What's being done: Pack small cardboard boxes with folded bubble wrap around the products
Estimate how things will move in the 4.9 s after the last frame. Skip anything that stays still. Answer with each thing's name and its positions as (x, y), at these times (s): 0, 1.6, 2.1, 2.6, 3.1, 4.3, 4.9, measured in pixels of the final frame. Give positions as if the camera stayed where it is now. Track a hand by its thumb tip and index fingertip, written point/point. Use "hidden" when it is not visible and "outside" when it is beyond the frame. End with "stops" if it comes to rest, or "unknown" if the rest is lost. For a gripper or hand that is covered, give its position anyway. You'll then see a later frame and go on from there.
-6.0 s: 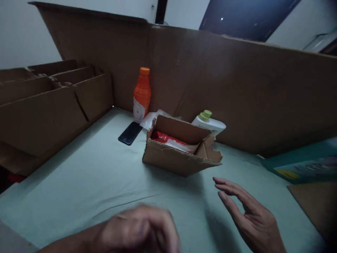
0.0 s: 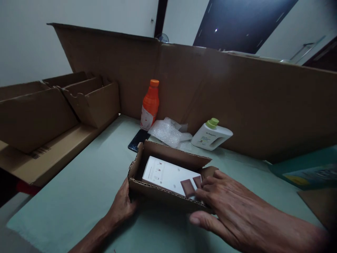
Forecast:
small open cardboard box: (170, 184) hidden (177, 158) (181, 156) stops
long bubble wrap strip: hidden (260, 214) (275, 233) (275, 233) (255, 220) (160, 247) outside
wide bubble wrap sheet: (167, 133) (167, 133) (167, 133) (167, 133) (167, 133) (207, 165) (216, 163)
right hand: (192, 218)/(188, 196) (257, 233)/(250, 221) (193, 182)/(192, 170) (205, 178)/(201, 168) (235, 207)/(235, 200) (211, 166)/(208, 164) (230, 163)/(228, 163)

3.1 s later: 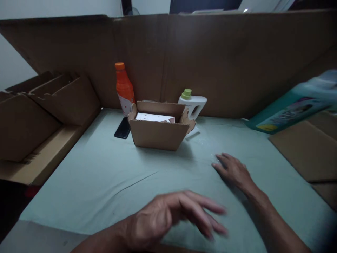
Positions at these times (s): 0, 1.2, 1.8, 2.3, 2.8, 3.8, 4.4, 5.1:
long bubble wrap strip: (221, 162) (147, 197) (146, 201) (144, 195) (144, 195) (100, 178) (97, 177) (97, 177)
wide bubble wrap sheet: (193, 133) (191, 134) (198, 131) (246, 248) (174, 249) (192, 217) (170, 243) (158, 204)
right hand: (214, 160)/(215, 155) (192, 133)/(190, 132) (204, 125)/(204, 126) (258, 197)/(240, 191) (209, 208)/(204, 196) (212, 204)/(213, 185) outside (186, 202)/(188, 182)

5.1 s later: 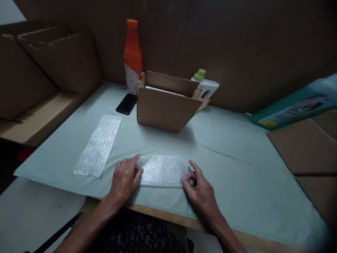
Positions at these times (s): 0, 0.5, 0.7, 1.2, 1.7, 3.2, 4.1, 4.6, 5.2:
small open cardboard box: (167, 104) (167, 104) (167, 104) (167, 104) (167, 104) (167, 104) (167, 104) (173, 105) (152, 125)
wide bubble wrap sheet: (163, 171) (162, 172) (161, 162) (159, 163) (157, 164) (151, 174) (168, 177) (177, 164) (195, 169)
left hand: (138, 167)/(139, 156) (133, 165)/(138, 150) (132, 152)/(135, 137) (141, 167)/(148, 162) (137, 159)/(147, 158) (137, 180)/(142, 166) (151, 180)/(167, 158) (161, 100)/(167, 93) (155, 175)/(169, 157)
right hand: (185, 177)/(188, 161) (182, 169)/(184, 157) (186, 170)/(190, 155) (170, 181)/(165, 168) (175, 183)/(166, 182) (156, 179)/(149, 171) (169, 192)/(161, 157) (181, 162)/(178, 156) (193, 169)/(192, 161)

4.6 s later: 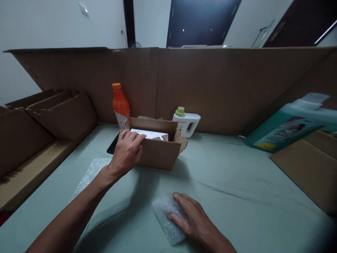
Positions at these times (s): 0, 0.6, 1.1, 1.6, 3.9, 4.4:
small open cardboard box: (154, 146) (133, 172) (133, 172) (133, 172) (122, 181) (178, 221)
wide bubble wrap sheet: (168, 216) (178, 236) outside (150, 191) (160, 160) (160, 160)
left hand: (140, 145)/(145, 137) outside/(136, 230) outside (111, 231)/(105, 183) (107, 202)/(95, 176) (143, 222)/(139, 192)
right hand: (172, 213)/(168, 203) (176, 236)/(176, 221) outside/(151, 234) (158, 198)/(154, 174) (171, 199)/(175, 175) (203, 234)/(207, 233)

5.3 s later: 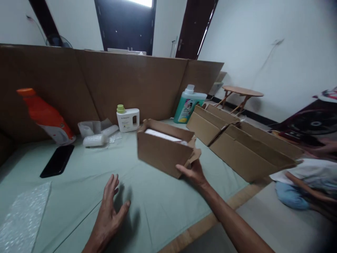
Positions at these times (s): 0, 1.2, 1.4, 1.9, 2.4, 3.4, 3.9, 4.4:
small open cardboard box: (166, 149) (194, 125) (167, 132) stops
long bubble wrap strip: (24, 218) (24, 218) (24, 218) outside (56, 210) (90, 189) (84, 182) (84, 182)
rolled bubble wrap piece: (95, 141) (95, 141) (95, 141) (95, 141) (95, 141) (95, 141) (98, 148) (93, 212)
right hand: (176, 164)/(187, 145) (179, 141)/(183, 132) (168, 145)/(167, 142) (46, 196)/(45, 189) (96, 175)/(95, 173) (114, 147)/(108, 146) (97, 134)/(97, 138) (92, 194)/(93, 184)

